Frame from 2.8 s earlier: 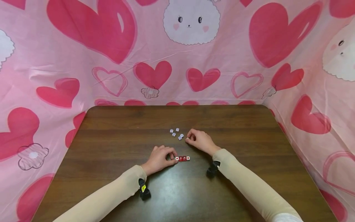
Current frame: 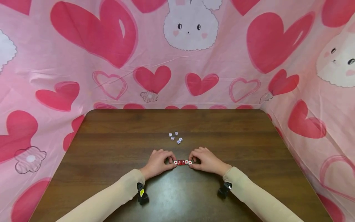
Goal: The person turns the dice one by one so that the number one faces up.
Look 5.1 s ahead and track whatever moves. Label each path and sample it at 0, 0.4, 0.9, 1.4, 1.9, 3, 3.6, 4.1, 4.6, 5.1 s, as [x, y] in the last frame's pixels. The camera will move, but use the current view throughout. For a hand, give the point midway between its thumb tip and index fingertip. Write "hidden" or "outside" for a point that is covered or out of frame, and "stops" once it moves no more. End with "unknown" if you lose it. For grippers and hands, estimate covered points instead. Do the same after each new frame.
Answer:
left hand: [176, 166] [176, 166] [176, 165] [176, 166] [176, 165] [176, 164] [176, 165] [174, 164] [168, 146] [173, 138]

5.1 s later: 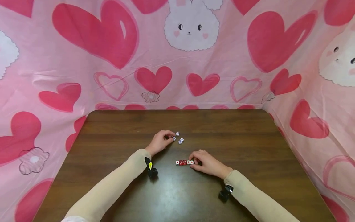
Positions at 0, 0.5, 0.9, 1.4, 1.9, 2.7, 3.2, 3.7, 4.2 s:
white die: [174, 139] [174, 139] [173, 141] [173, 140] [174, 141] [173, 142] [173, 144] [171, 154] [172, 161]
left hand: [174, 139] [174, 140] [173, 142] [173, 141] [173, 143] [174, 144] [173, 147] [171, 156] [172, 164]

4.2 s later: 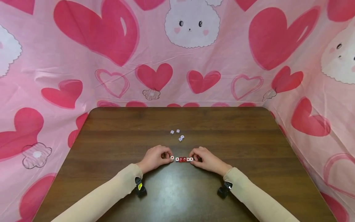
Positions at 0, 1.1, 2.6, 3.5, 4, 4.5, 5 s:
right hand: [190, 162] [190, 163] [180, 137] [186, 141] stops

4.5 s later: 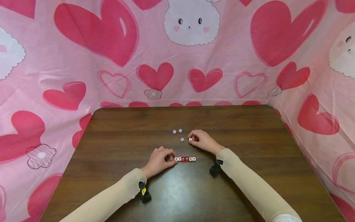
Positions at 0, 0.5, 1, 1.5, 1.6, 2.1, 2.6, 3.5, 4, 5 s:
white die: [190, 139] [190, 139] [190, 139] [190, 139] [190, 139] [190, 139] [190, 140] [194, 147] [197, 156] [197, 159]
right hand: [189, 141] [189, 140] [189, 142] [189, 141] [189, 141] [189, 140] [189, 142] [193, 149] [197, 159] [196, 162]

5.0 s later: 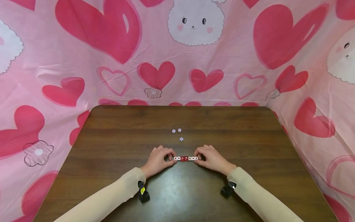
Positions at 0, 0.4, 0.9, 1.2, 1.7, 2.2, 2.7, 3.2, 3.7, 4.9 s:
white die: [174, 131] [174, 131] [174, 131] [174, 131] [174, 131] [174, 131] [174, 131] [173, 133] [173, 134] [170, 141]
left hand: [176, 161] [176, 162] [175, 161] [173, 156] [171, 141] [172, 131] [174, 132] [173, 135] [173, 135] [170, 144]

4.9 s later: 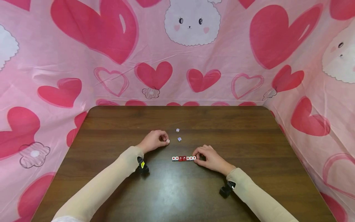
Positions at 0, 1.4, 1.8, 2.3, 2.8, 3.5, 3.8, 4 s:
white die: [168, 141] [170, 159] stops
left hand: [168, 144] [170, 163] stops
right hand: [194, 161] [194, 161] [193, 161] [192, 162] [192, 148] [180, 139] [178, 140] [179, 141]

